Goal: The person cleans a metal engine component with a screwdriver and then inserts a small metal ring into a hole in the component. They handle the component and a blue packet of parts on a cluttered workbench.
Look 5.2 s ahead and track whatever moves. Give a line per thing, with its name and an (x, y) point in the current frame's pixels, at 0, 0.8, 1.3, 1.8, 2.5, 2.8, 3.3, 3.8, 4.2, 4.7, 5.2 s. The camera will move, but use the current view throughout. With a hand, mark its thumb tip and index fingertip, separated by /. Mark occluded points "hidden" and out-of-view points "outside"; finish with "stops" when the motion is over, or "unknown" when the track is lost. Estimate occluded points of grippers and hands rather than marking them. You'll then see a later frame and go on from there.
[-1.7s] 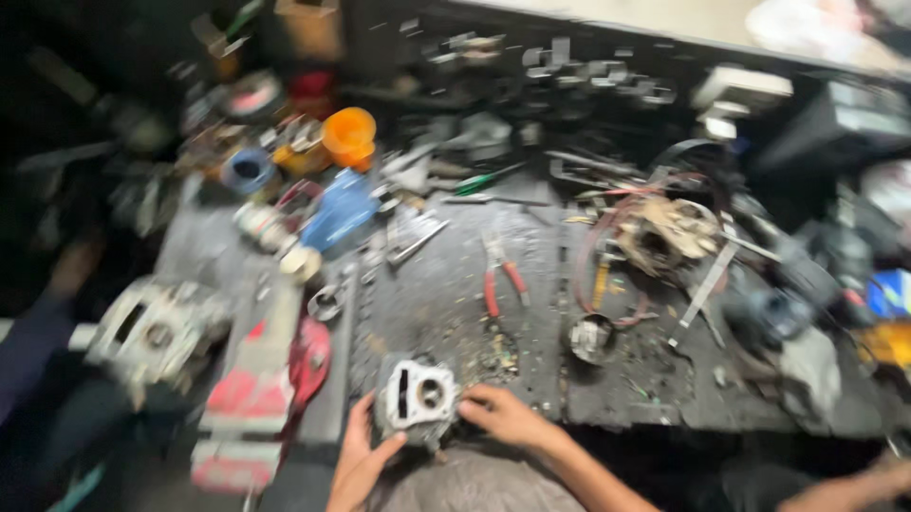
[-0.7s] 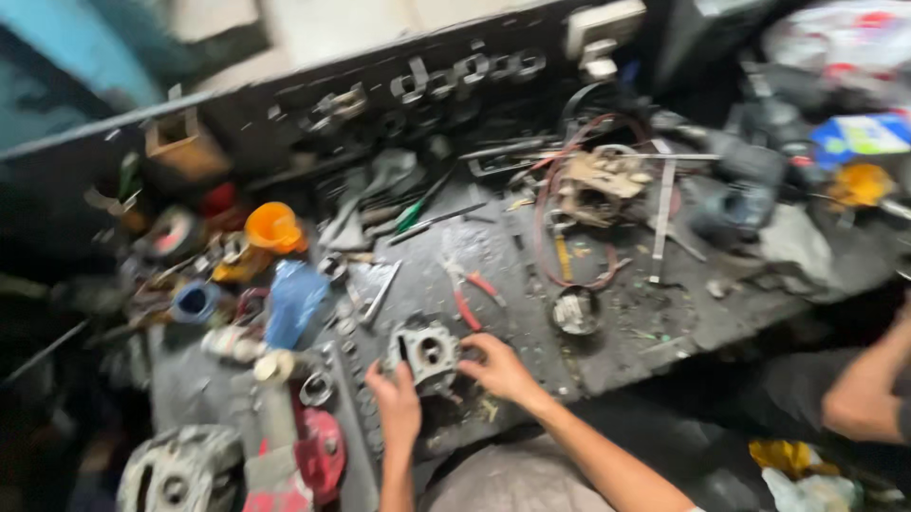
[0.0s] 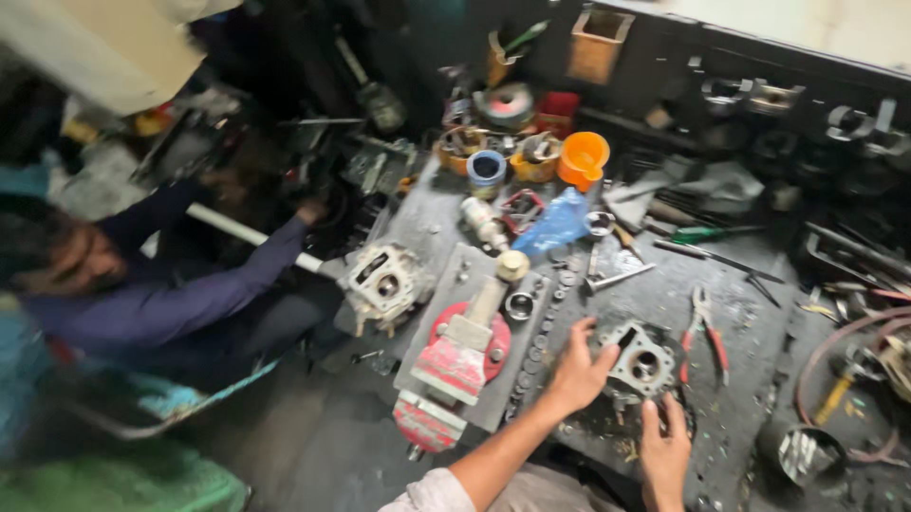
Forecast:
silver engine cylinder head: (638, 367) (659, 312) (641, 293) stops
silver engine cylinder head: (386, 284) (386, 284) (386, 284) (420, 257) (572, 351) (639, 375) (628, 366) (628, 376) (606, 366) (600, 370) (601, 372)
left hand: (613, 347)/(589, 318) (627, 363)/(616, 319) (419, 281)/(384, 206) (436, 289)/(422, 225) (580, 388)/(588, 324) (669, 379)/(673, 371) (642, 375)/(632, 348) (622, 355)/(611, 335) (615, 354)/(609, 337) (608, 355)/(606, 341) (598, 349)/(594, 337)
right hand: (649, 405)/(662, 393) (697, 359)/(704, 344) (736, 410)/(733, 398) (728, 422)/(725, 410) (710, 383)/(706, 373) (724, 391)/(722, 378) outside outside (642, 352)/(653, 335) (616, 365)/(630, 355) (624, 368)/(633, 362)

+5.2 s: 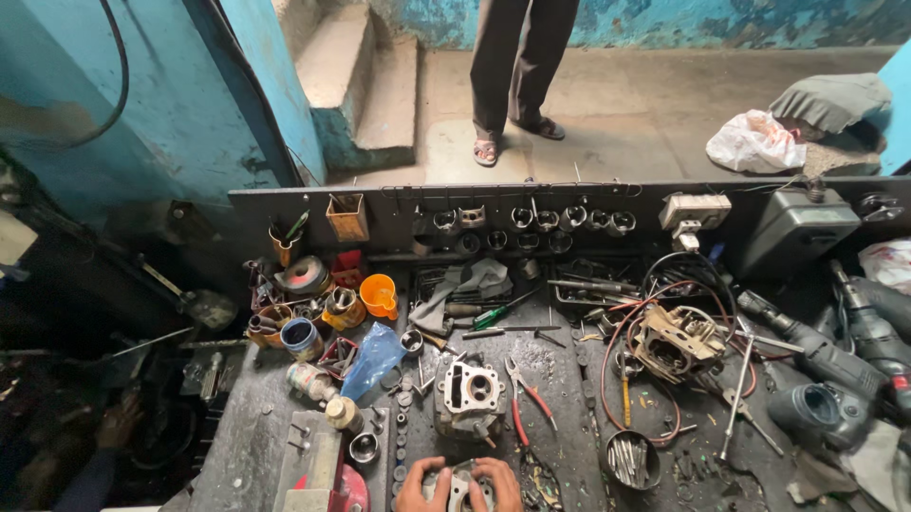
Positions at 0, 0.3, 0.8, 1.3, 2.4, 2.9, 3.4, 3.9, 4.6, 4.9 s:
silver engine cylinder head: (461, 492) (457, 490) (455, 490) (460, 488) (452, 479) (451, 475) (447, 476) (450, 474) (462, 501) (462, 509)
round clutch gear assembly with rag: outside outside outside outside outside outside (388, 157) (299, 188) (468, 301) (517, 343)
left hand: (444, 471)/(437, 461) (441, 469)/(431, 462) (443, 469)/(431, 463) (442, 468)/(419, 456) (436, 465)/(415, 454) (436, 461)/(418, 454) (437, 462)/(417, 453) (435, 462)/(418, 455) (442, 471)/(424, 464) (440, 473)/(425, 467)
right hand: (468, 477)/(471, 467) (467, 476)/(471, 468) (464, 476)/(469, 470) (598, 315)/(582, 296) (573, 104)/(555, 105) (542, 74)/(538, 48) (504, 155)/(500, 107) (496, 158)/(496, 119) (573, 316)/(556, 307) (579, 353)/(573, 344)

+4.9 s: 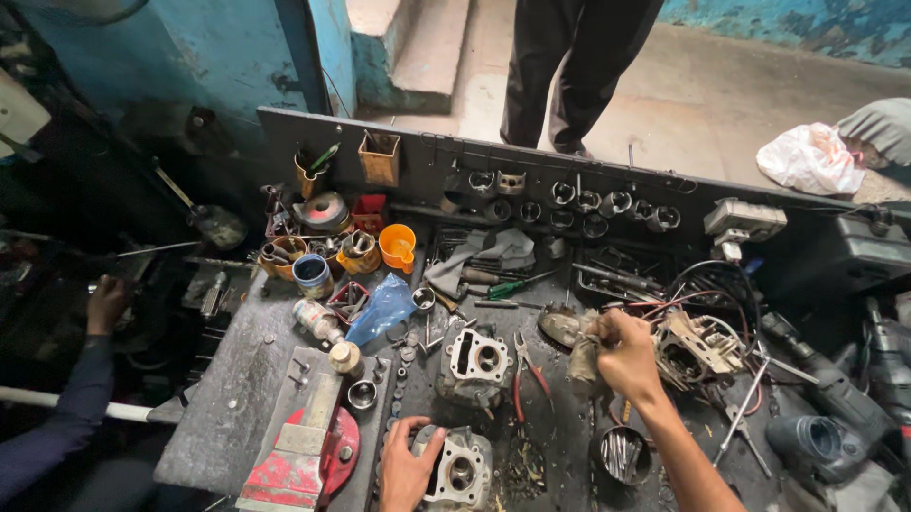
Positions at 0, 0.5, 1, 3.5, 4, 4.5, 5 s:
round clutch gear assembly with rag: (572, 334) (551, 337) (551, 319) (547, 300) (553, 295) (548, 315) (548, 315)
right hand: (604, 345)/(601, 336) (570, 302)/(564, 302) (557, 279)/(556, 274) (564, 303)/(564, 292) (569, 293)/(568, 277) (544, 366)/(552, 368) (508, 464)/(501, 456)

